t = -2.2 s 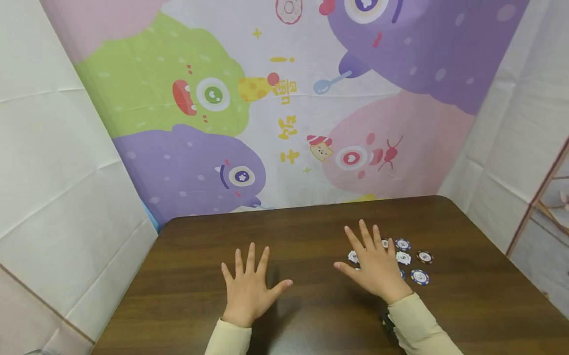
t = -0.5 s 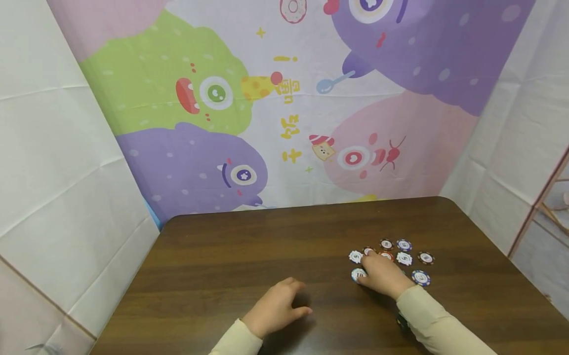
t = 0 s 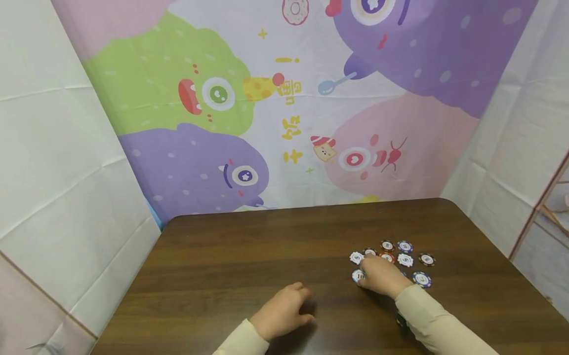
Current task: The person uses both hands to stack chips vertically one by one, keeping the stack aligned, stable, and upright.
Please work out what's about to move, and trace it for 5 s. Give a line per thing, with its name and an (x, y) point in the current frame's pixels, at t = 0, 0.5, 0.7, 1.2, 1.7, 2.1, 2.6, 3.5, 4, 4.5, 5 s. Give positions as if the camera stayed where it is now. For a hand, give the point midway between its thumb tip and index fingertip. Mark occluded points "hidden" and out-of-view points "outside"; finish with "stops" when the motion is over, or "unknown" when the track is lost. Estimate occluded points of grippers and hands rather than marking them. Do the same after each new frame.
white and blue 10 poker chip: (359, 276) (359, 276) (358, 277) (352, 286) (339, 299) (329, 312) (321, 316) stops
left hand: (309, 302) (312, 308) (311, 310) (312, 312) (312, 309) (310, 310) (308, 311) (308, 312) (312, 314) stops
right hand: (356, 275) (357, 275) (356, 275) (348, 283) (335, 294) (327, 307) (320, 310) (318, 312) (324, 299) (340, 280) (353, 268)

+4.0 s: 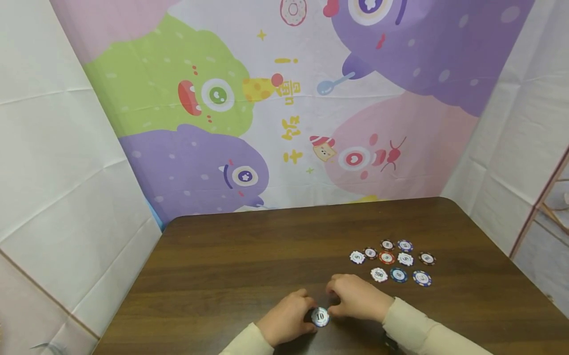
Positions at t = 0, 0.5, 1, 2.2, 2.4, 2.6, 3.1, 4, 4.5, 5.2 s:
white 500 poker chip: (379, 274) hidden hidden (377, 274) (377, 274) (377, 275) (369, 275) (344, 285) (334, 297) (323, 311)
right hand: (324, 298) (340, 279) (353, 267) (374, 273) (374, 272) (375, 272) (364, 272) (339, 280) (329, 292) (320, 306)

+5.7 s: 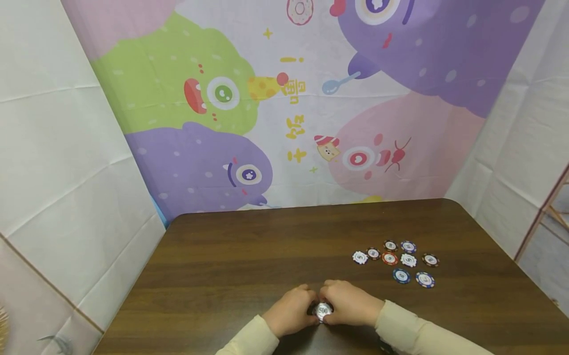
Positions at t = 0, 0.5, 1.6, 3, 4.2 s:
right hand: (320, 306) (319, 307) (327, 285) (353, 255) (348, 258)

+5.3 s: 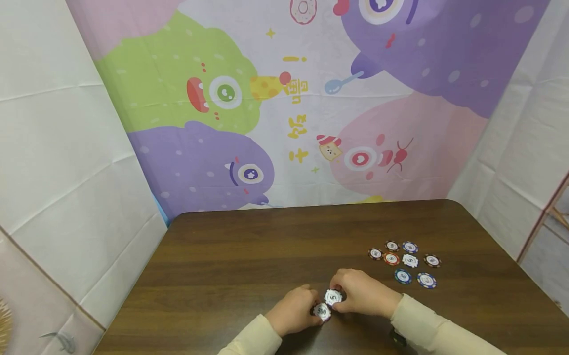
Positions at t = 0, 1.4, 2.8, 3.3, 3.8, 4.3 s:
white 5 poker chip: (333, 297) (324, 311) stops
right hand: (328, 292) (320, 306) (344, 275) (366, 262) (383, 263) (391, 272)

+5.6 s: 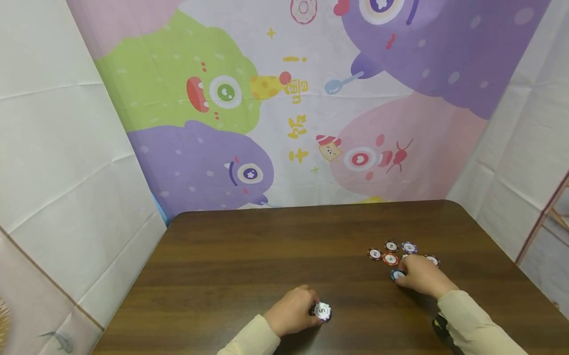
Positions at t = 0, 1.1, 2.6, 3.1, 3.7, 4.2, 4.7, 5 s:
blue-rimmed 50 poker chip: (398, 276) (366, 271) (329, 305) (326, 309) stops
right hand: (391, 274) (358, 267) (325, 300) (321, 304) (317, 304) (317, 305) (320, 297) (331, 282)

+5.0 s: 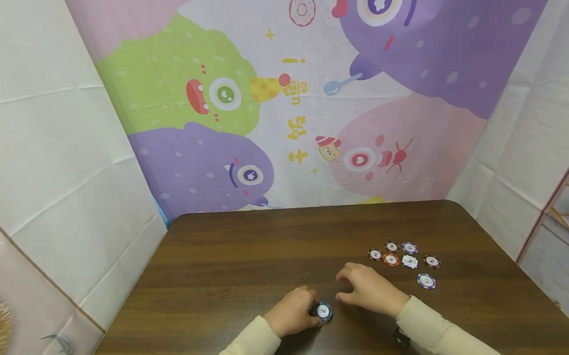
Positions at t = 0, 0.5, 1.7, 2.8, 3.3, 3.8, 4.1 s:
purple-rimmed poker chip: (427, 281) (427, 281) (427, 281) (423, 280) (419, 280) (401, 274) (385, 272)
right hand: (332, 283) (355, 265) (408, 265) (413, 275) (411, 276) (392, 271) (378, 270)

